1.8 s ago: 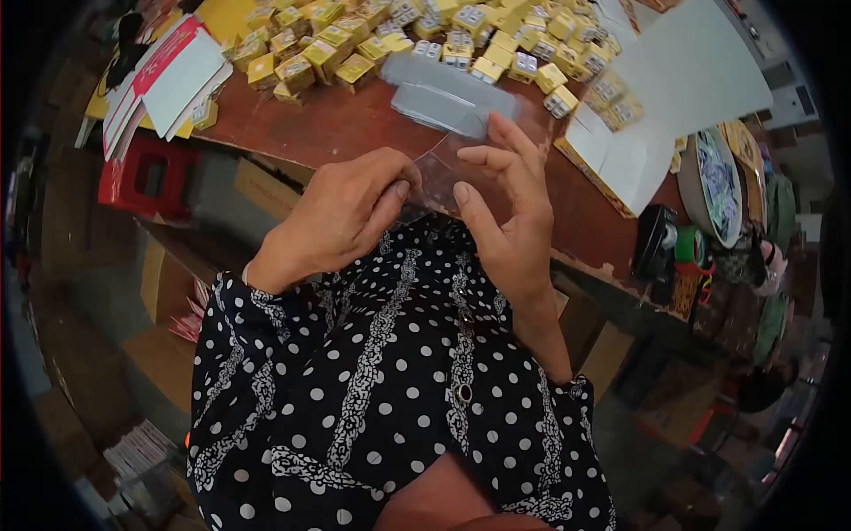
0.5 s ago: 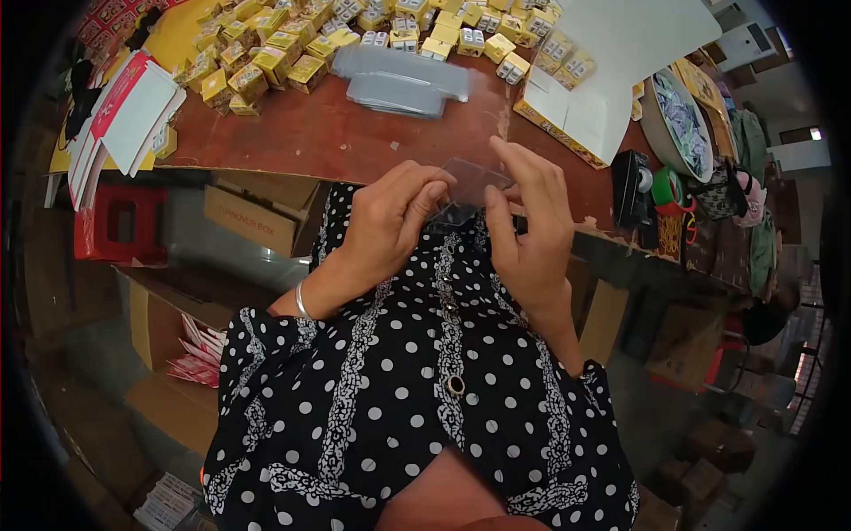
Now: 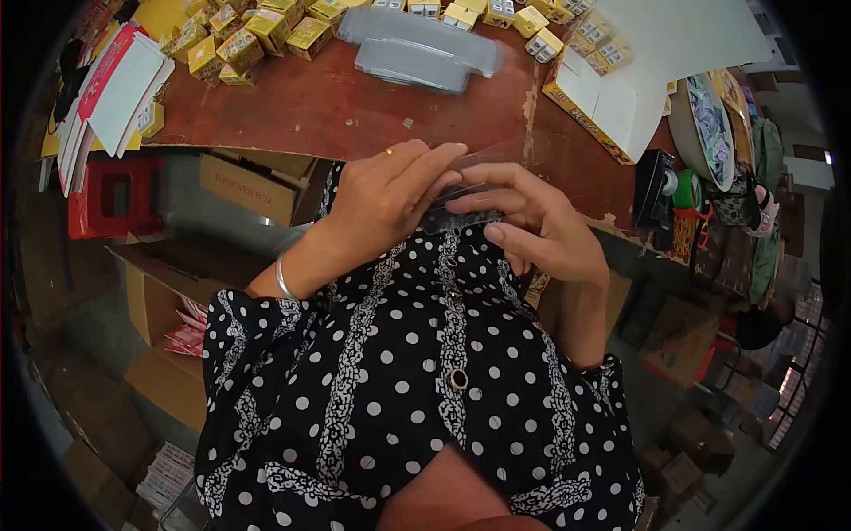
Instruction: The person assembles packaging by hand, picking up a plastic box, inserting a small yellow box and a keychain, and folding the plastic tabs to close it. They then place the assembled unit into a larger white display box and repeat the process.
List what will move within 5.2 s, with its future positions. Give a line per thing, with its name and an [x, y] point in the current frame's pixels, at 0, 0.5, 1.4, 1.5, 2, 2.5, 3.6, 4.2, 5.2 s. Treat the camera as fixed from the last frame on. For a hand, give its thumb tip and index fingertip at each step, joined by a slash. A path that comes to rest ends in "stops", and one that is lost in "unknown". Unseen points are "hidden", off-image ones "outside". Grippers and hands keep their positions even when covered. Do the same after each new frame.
clear plastic box: [468, 189] [457, 164] [316, 123] [314, 118] [314, 145] [288, 133] [319, 152] [385, 155] [434, 163]
small yellow printed box: [269, 28] [269, 28] [269, 28] [269, 28] [269, 28] [269, 28] [467, 130] [496, 123] [500, 143]
left hand: [450, 185]/[455, 150] [438, 196]/[440, 156] [261, 119]/[325, 108] [260, 117]/[317, 103] [270, 142]/[321, 120] [267, 149]/[286, 98] [283, 127]/[315, 107] [372, 145]/[383, 125] [421, 166]/[422, 130]
right hand: [489, 230]/[470, 180] [593, 161]/[580, 142] [344, 34]/[332, 21] [325, 77]/[303, 61] [315, 84]/[324, 80] [286, 4]/outside [488, 113]/[465, 106] [525, 146]/[520, 110] [507, 168]/[500, 110]

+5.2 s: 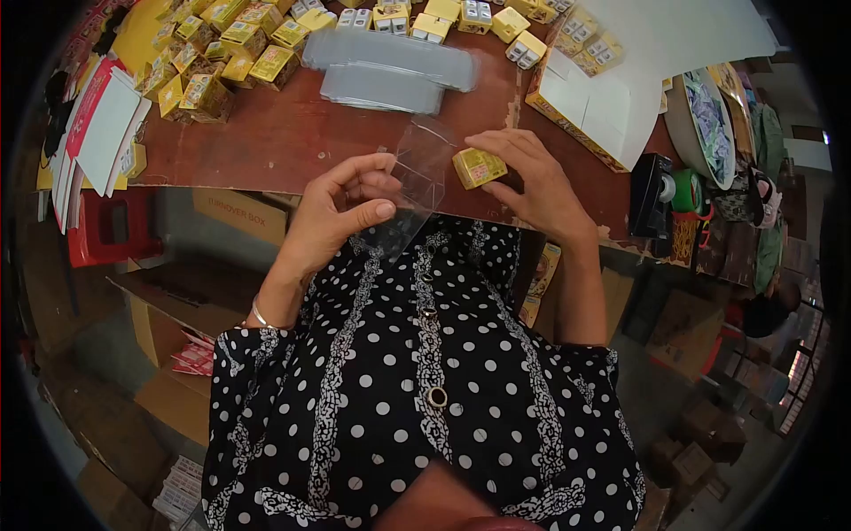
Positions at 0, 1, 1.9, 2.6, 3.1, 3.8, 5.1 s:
clear plastic box: [406, 199] [431, 209] [420, 231] [422, 210] [413, 232] [366, 190] [404, 215]
small yellow printed box: [479, 166] [437, 189] [422, 209] [425, 194] [386, 240] [362, 207] [401, 236]
yellow keychain with white keys: [525, 50] [525, 50] [525, 50] [525, 50] [528, 49] [503, 159] [492, 149]
left hand: [391, 206]/[393, 163] [430, 210]/[419, 147] [431, 230]/[416, 168] [418, 207]/[406, 179] [399, 254]/[410, 193] [357, 213]/[349, 148] [388, 232]/[395, 167]
right hand: [489, 191]/[475, 133] [451, 204]/[461, 153] [440, 214]/[449, 197] [445, 211]/[448, 157] [500, 60]/[512, 40] [521, 167]/[500, 150] [492, 174]/[497, 143]

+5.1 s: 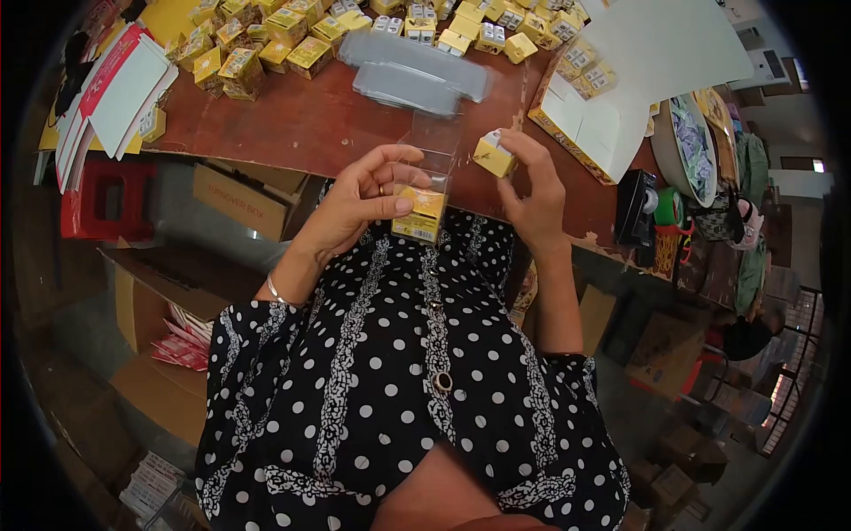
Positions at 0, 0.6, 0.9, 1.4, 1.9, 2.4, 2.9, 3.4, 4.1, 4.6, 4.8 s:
clear plastic box: [424, 194] [422, 185] [423, 182] [446, 202] [447, 212] [444, 261] [443, 265] [441, 267] [459, 248] [466, 254] [468, 256]
small yellow printed box: [419, 214] [417, 203] [418, 197] [436, 212] [443, 232] [439, 277] [439, 278] [437, 280] [455, 266] [461, 272] [463, 273]
yellow keychain with white keys: [496, 154] [481, 158] [480, 160] [472, 159] [451, 197] [448, 245] [447, 254] [444, 258] [476, 240] [485, 246] [488, 248]
left hand: [411, 205]/[418, 154] [414, 198]/[409, 151] [419, 197]/[410, 146] [438, 222]/[437, 161] [444, 224]/[444, 160] [440, 252]/[442, 227] [444, 259]/[445, 243] [435, 254]/[441, 244] [442, 247]/[452, 229] [450, 252]/[461, 233] [453, 252]/[464, 235]
right hand: [500, 170]/[508, 141] [480, 175]/[502, 152] [477, 173]/[498, 139] [471, 178]/[493, 143] [461, 210]/[469, 170] [460, 252]/[465, 242] [453, 256]/[461, 249] [454, 258]/[459, 253] [664, 240]/[656, 239] [657, 239]/[653, 240] [647, 249]/[641, 248]

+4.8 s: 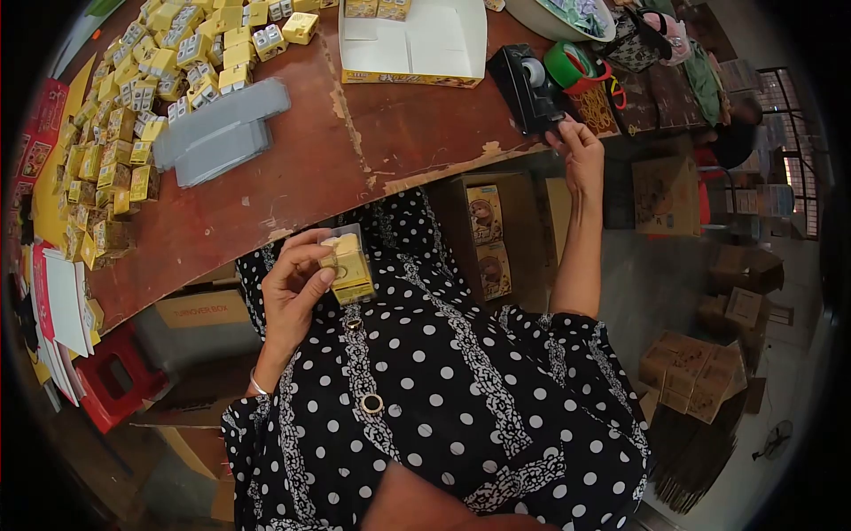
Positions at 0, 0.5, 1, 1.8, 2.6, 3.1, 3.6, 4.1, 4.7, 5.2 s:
clear plastic box: [347, 265] [343, 230] [341, 208] [351, 213] [377, 245] [375, 245] [372, 230] [350, 203] [363, 213] [355, 203]
small yellow printed box: [352, 284] [344, 253] [340, 235] [365, 237] [381, 240] [379, 239] [373, 224] [354, 198] [356, 206] [367, 215]
yellow keychain with white keys: [344, 255] [333, 222] [330, 206] [334, 208] [367, 255] [366, 256] [368, 249] [325, 223] [355, 239] [329, 194]
left hand: [330, 272]/[329, 249] [327, 252]/[323, 228] [341, 238]/[338, 219] [337, 240]/[305, 205] [367, 277]/[355, 230] [366, 277]/[353, 231] [366, 268]/[344, 219] [345, 239]/[313, 203] [363, 249]/[335, 211] [340, 236]/[329, 218]
right hand: [564, 122]/[558, 123] [566, 124]/[561, 123] [365, 220]/[355, 210] [359, 242]/[353, 172] [560, 99]/[556, 102] [575, 107]/[568, 106] [565, 125]/[565, 126] [394, 215]/[384, 205] [377, 209]/[384, 166] [408, 129]/[368, 151]

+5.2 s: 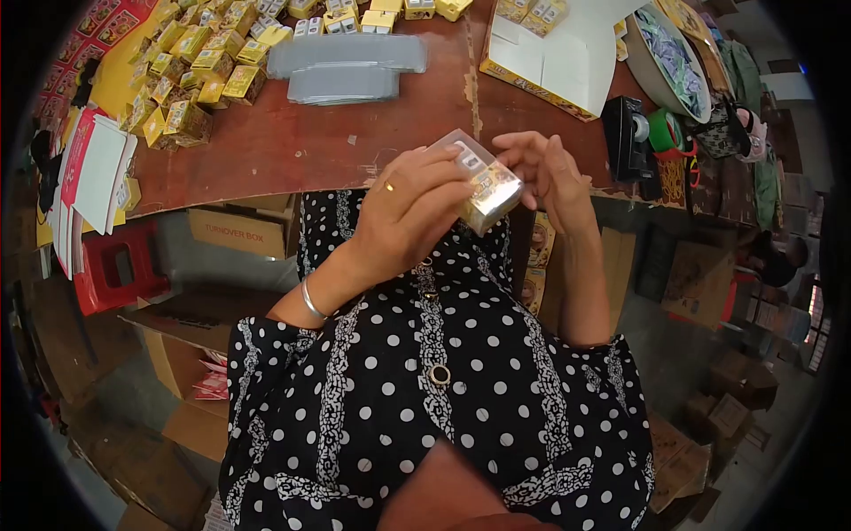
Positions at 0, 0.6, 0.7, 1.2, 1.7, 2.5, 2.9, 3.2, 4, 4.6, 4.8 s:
clear plastic box: [476, 182] [589, 33] [595, 30] [570, 28] stops
small yellow printed box: [492, 196] [578, 43] [587, 40] [564, 36] stops
yellow keychain with white keys: [464, 163] [595, 27] [601, 24] [575, 22] [568, 21] stops
clear plastic box: hidden [344, 47] [344, 47] [366, 49] [380, 73] [376, 186] [316, 195] [277, 188] [245, 171] [372, 180] [375, 181]
small yellow printed box: hidden hidden hidden hidden [252, 54] [252, 54] [252, 54] [251, 51] [350, 61] [422, 108] [409, 127]
left hand: [458, 206]/[468, 184] [358, 123]/[364, 93] [332, 101]/[331, 68] [331, 66]/[332, 30] [340, 62]/[332, 52] [382, 203]/[365, 147] [292, 188]/[305, 164] [246, 195]/[272, 164] [244, 184]/[233, 154] [371, 203]/[354, 150] [380, 204]/[364, 148]
right hand: [556, 138]/[497, 141] [585, 47]/[600, 37] [590, 43]/[608, 34] [570, 38]/[585, 32] [497, 68]/[490, 36] [418, 197]/[384, 168] [285, 47]/[290, 29] [248, 68]/[251, 36] [356, 80]/[353, 43] [434, 138]/[449, 99] [433, 150]/[425, 114]

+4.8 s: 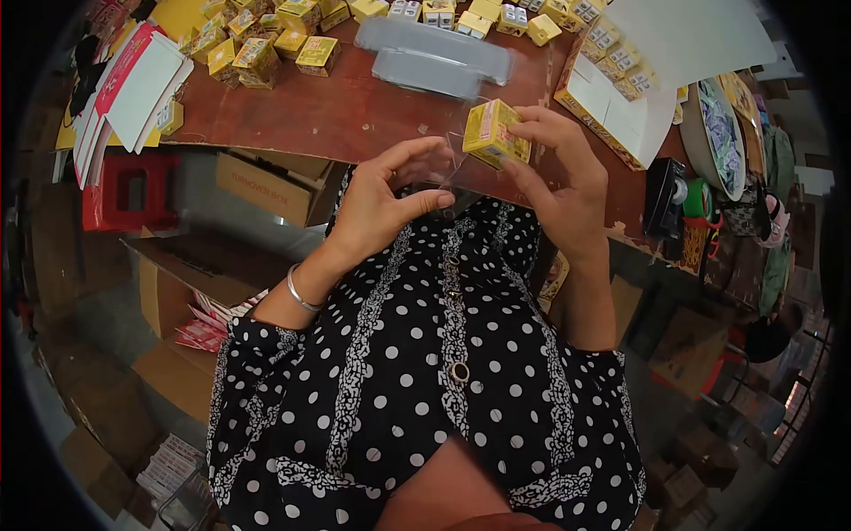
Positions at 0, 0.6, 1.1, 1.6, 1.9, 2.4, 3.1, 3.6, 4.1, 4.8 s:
clear plastic box: [449, 175] [449, 186] [458, 188] [471, 211] [470, 203] [475, 203] [462, 186] [463, 185] [451, 160] [470, 168]
small yellow printed box: [496, 134] [482, 151] [473, 162] [476, 194] [475, 188] [478, 190] [444, 175] [438, 200] [437, 180] [464, 188]
yellow keychain with white keys: [543, 29] [543, 29] [543, 29] [543, 29] [543, 29] [543, 29] [543, 29] [542, 29] [569, 49] [557, 134]
left hand: [448, 198]/[444, 140] [456, 203]/[443, 144] [460, 201]/[450, 148] [467, 208]/[466, 160] [465, 201]/[452, 149] [476, 210]/[467, 147] [449, 184]/[434, 128] [439, 215]/[448, 170] [433, 189]/[434, 142] [459, 193]/[464, 135]
right hand: [514, 162]/[519, 128] [514, 167]/[498, 134] [504, 174]/[488, 145] [484, 193]/[482, 159] [489, 185]/[499, 179] [494, 174]/[500, 166] [487, 208]/[485, 166] [542, 28]/[547, 11] [578, 66]/[576, 22] [554, 161]/[577, 104]

